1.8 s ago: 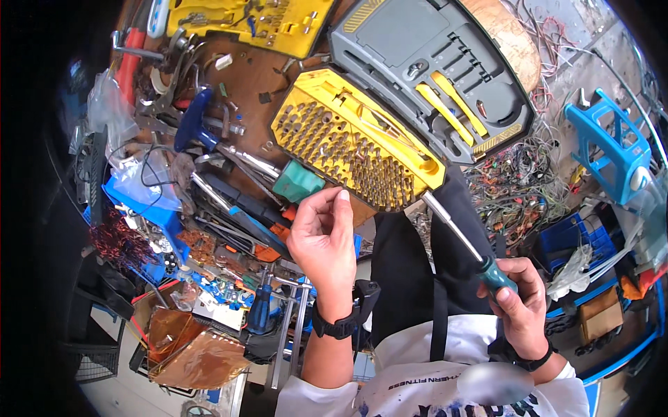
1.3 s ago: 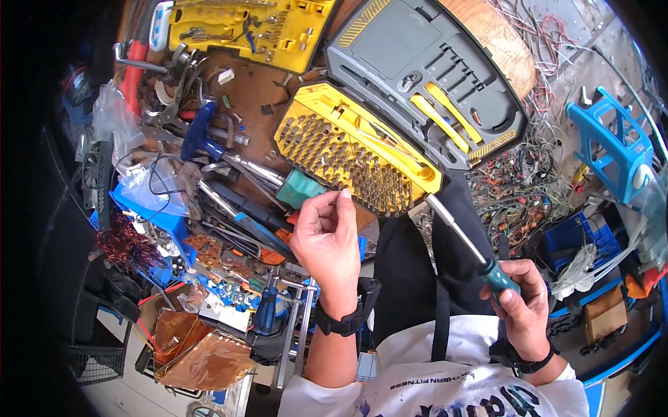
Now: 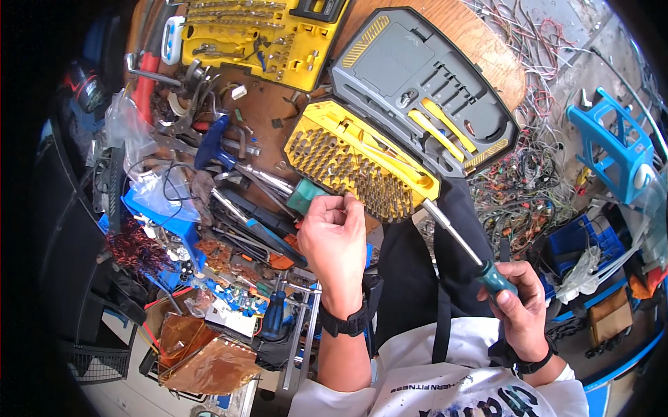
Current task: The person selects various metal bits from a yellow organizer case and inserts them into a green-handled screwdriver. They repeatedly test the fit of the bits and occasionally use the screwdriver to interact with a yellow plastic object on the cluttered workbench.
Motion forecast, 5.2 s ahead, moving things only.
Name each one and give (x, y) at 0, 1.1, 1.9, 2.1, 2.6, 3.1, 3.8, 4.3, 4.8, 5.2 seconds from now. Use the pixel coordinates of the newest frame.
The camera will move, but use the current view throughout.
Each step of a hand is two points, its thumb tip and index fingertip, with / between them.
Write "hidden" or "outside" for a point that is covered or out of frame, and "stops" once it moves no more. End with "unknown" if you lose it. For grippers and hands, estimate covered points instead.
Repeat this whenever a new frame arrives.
green-handled screwdriver: (475, 257) (461, 273) (452, 289) stops
small metal screwdriver bit: (349, 194) (346, 217) (368, 257) (367, 258) (370, 247) (370, 251) (371, 256) (375, 247) (376, 254) (373, 252)
left hand: (350, 195)/(349, 208) (342, 231)/(340, 231) (356, 253)/(351, 248) (356, 252)/(356, 247) (378, 266)/(385, 243) (372, 257)/(381, 245) (364, 257)/(375, 248) (374, 255)/(386, 241) (362, 247)/(380, 242) (366, 249)/(385, 243)
right hand: (501, 295)/(496, 272) (490, 306)/(488, 280) (482, 317)/(480, 292) (484, 319)/(479, 293) (488, 315)/(481, 288) (488, 315)/(479, 288) (490, 316)/(482, 290) (489, 318)/(484, 291) (473, 323)/(482, 293) (493, 318)/(478, 294)

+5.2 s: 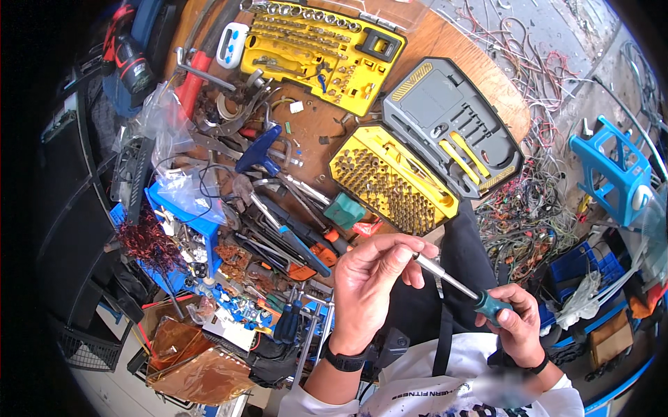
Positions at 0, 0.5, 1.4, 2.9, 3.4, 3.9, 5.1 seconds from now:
green-handled screwdriver: (468, 292) (462, 293) (469, 281) (450, 199) (408, 173) (388, 157) (344, 180)
small metal screwdriver bit: (410, 251) (398, 255) (381, 216) hidden hidden hidden hidden
left hand: (405, 248)/(420, 244) (382, 251)/(396, 245) (379, 224)/(374, 220) (391, 218)/(388, 218) (395, 224)/(390, 219) (377, 344)/(371, 338) (375, 360)/(377, 360)
right hand: (504, 316)/(489, 298) (498, 316)/(485, 297) (505, 307)/(499, 288) (492, 240)/(497, 201) (468, 212)/(472, 174) (447, 201)/(449, 154) (405, 255)/(407, 237)

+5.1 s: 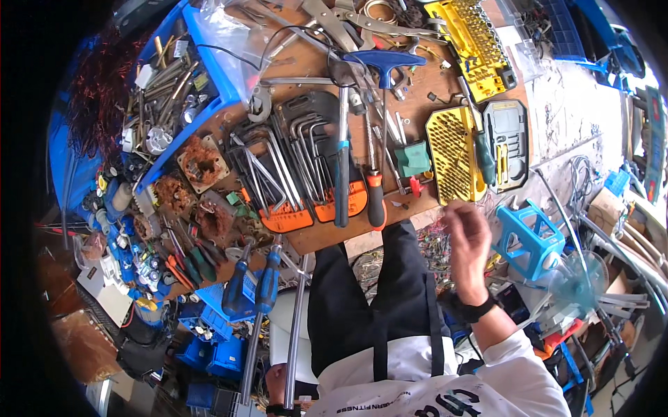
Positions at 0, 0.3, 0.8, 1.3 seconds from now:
right hand: (447, 217)/(450, 202) (399, 212)/(398, 203) (455, 205)/(449, 198) (428, 215)/(423, 211)

